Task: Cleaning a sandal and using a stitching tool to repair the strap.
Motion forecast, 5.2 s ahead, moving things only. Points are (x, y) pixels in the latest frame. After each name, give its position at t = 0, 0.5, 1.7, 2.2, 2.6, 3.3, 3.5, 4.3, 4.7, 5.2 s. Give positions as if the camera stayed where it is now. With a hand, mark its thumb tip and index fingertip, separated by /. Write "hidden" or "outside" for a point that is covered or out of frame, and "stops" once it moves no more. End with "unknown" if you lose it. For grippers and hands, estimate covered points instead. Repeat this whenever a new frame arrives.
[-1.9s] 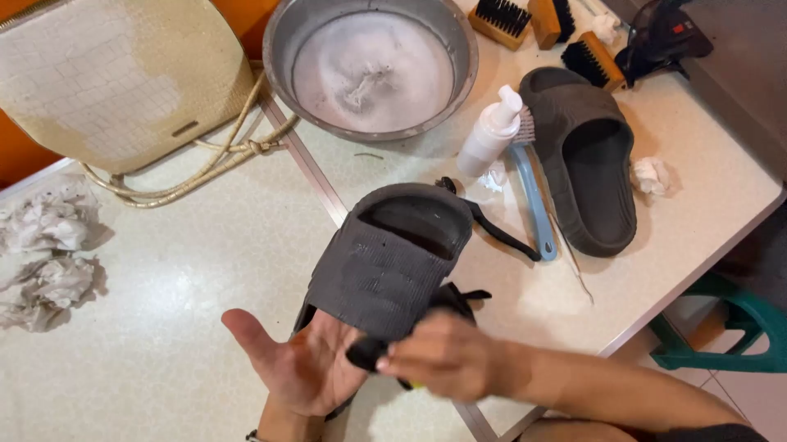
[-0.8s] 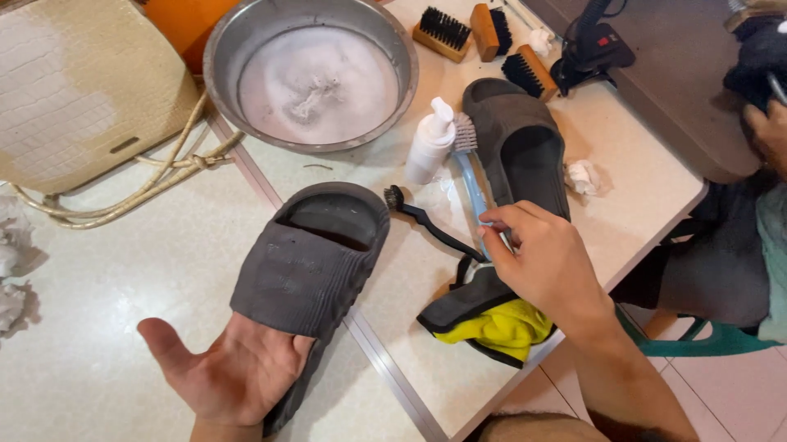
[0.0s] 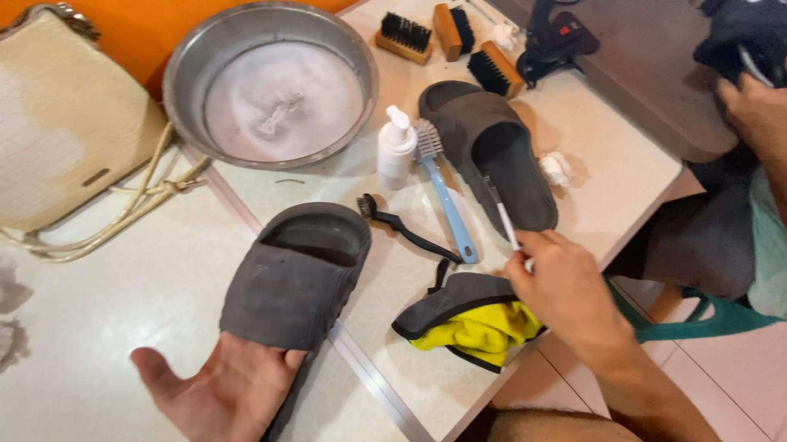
dark gray slide sandal: (290, 303) (298, 301) (298, 309) (302, 312) (300, 313) (340, 348) (342, 345) (297, 315) (304, 312) (306, 312)
yellow and gray cloth: (470, 319) (447, 321) (485, 308) stops
white-handled hook tool: (509, 230) (595, 228) (390, 276) (404, 307) (409, 303) (415, 332) (414, 322) (399, 331) (399, 324) (405, 308)
left hand: (139, 352)/(261, 271) (276, 325)/(269, 355) (266, 333)/(279, 334) (286, 341)/(301, 292) (307, 350)/(301, 330) (370, 326)/(367, 301) (373, 331)/(370, 309) (307, 364)/(289, 341) (316, 353)/(307, 312) (331, 350)/(316, 306)
right hand: (517, 257)/(515, 237) (529, 240)/(556, 232) (366, 289)/(371, 282) (369, 306)/(357, 300) (366, 305)/(367, 296) (368, 309)/(377, 306) (373, 303)/(379, 300) (347, 338)/(361, 336) (350, 337)/(361, 332) (356, 320)/(370, 318)

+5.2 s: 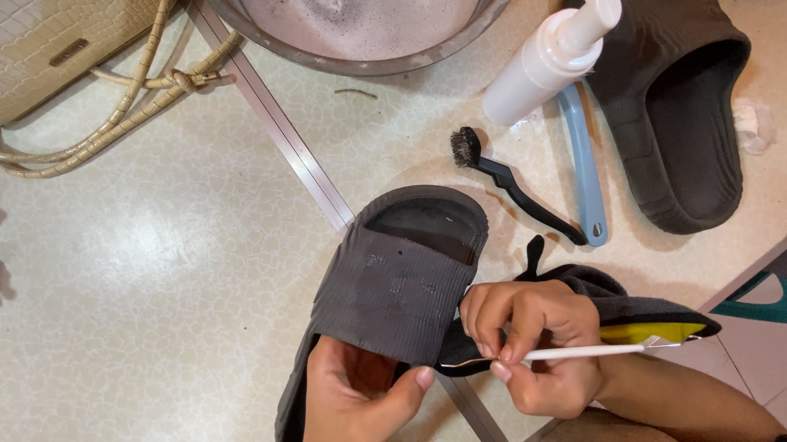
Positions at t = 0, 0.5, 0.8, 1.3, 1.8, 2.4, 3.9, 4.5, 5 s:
white-handled hook tool: (575, 352) (563, 341) (553, 341) (555, 340) stops
left hand: (428, 367)/(401, 294) (413, 358)/(392, 322) (414, 354)/(396, 319) (415, 356)/(388, 339) (415, 355)/(394, 325) (415, 355)/(394, 330) (416, 354)/(387, 339) (416, 352)/(390, 331) (417, 354)/(384, 347)
right hand: (490, 354)/(517, 359) (479, 348)/(506, 349) (471, 349)/(505, 349) (470, 346)/(505, 348) (470, 347)/(504, 348) (470, 341)/(510, 346) (473, 339)/(514, 345) (476, 345)/(511, 347) (471, 346)/(509, 347)

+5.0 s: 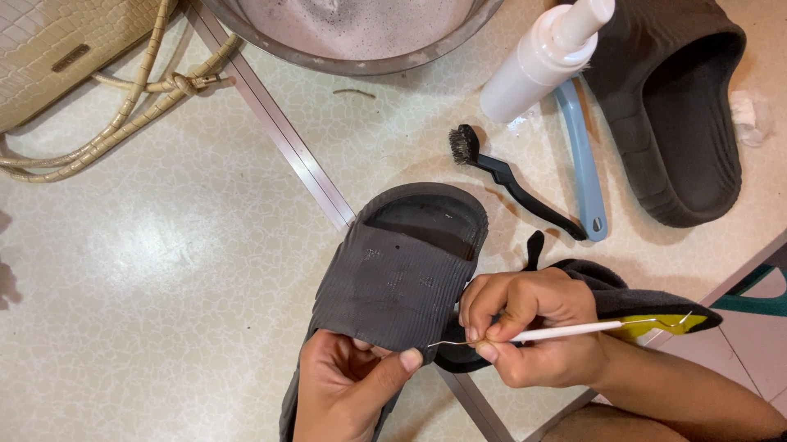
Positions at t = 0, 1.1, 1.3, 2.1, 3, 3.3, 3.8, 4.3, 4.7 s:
left hand: (417, 350)/(384, 344) (419, 349)/(388, 333) (418, 350)/(395, 317) (415, 348)/(389, 325) (417, 347)/(392, 321) (417, 346)/(392, 323) (418, 345)/(394, 317) (418, 346)/(396, 316) (418, 347)/(399, 311)

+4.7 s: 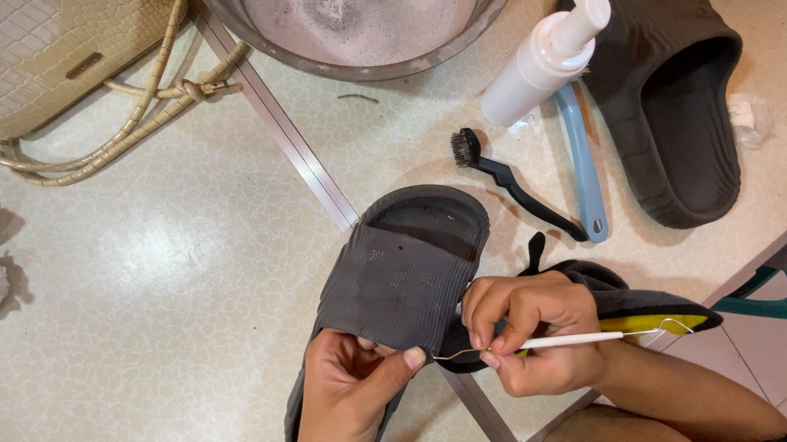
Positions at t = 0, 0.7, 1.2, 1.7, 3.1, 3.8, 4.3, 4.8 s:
left hand: (421, 348)/(401, 313) (423, 350)/(389, 341) (423, 348)/(390, 339) (422, 350)/(399, 322) stops

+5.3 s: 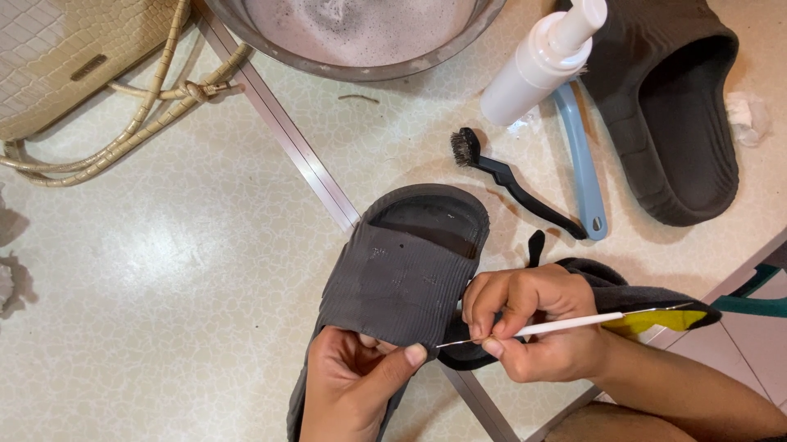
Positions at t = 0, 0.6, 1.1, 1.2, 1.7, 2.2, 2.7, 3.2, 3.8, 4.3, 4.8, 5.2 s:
left hand: (421, 345)/(393, 332) (423, 346)/(399, 322) (423, 347)/(399, 325) (424, 347)/(400, 326) (425, 345)/(399, 330) (424, 347)/(392, 341) (422, 347)/(397, 329) (422, 344)/(391, 334) (425, 346)/(395, 331) (425, 346)/(397, 329) (426, 347)/(400, 323) (408, 350)/(389, 291)
right hand: (480, 337)/(511, 336) (481, 340)/(511, 336) (483, 341)/(511, 338) (480, 341)/(507, 337) (481, 337)/(513, 336) (481, 340)/(508, 337) (482, 339)/(511, 338) (481, 337)/(512, 335) (482, 336)/(515, 337) (484, 339)/(515, 336) (485, 340)/(512, 337) (493, 355)/(515, 348)

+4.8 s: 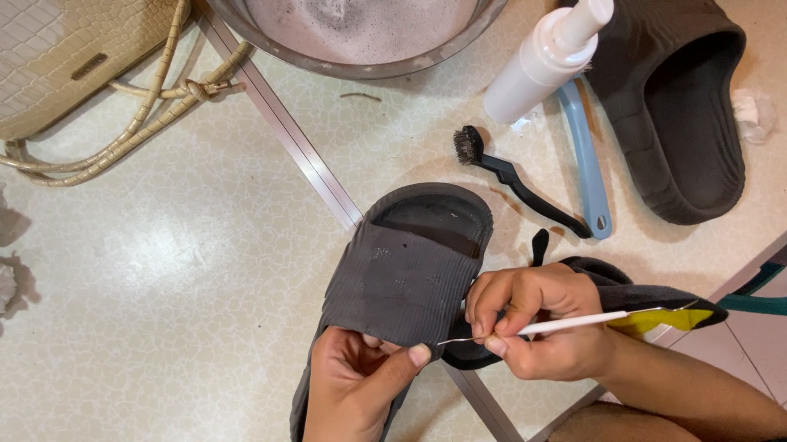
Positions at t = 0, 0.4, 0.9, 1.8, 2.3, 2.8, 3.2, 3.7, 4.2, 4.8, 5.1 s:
dark gray slide sandal: (400, 292) (400, 295) (446, 323) (435, 316) (423, 315) stops
white-handled hook tool: (563, 323) (571, 332) (571, 438) (683, 382) (690, 397) (675, 303) (656, 307) stops
left hand: (426, 346)/(399, 322) (408, 350)/(389, 290) (383, 335)/(394, 327) (387, 362)/(393, 310) (382, 361)/(398, 371) (389, 358)/(393, 382) (391, 361)/(403, 377) (393, 357)/(387, 391) (392, 358)/(393, 387) (392, 359)/(403, 380) (393, 359)/(398, 384)
right hand: (484, 339)/(511, 336) (492, 354)/(514, 348) outside (567, 396)/(611, 393) (543, 414)/(564, 420) (547, 330)/(601, 331) (529, 329)/(585, 333) (521, 325)/(578, 333) (524, 327)/(577, 332) (523, 323)/(576, 333) (536, 335)/(579, 339)

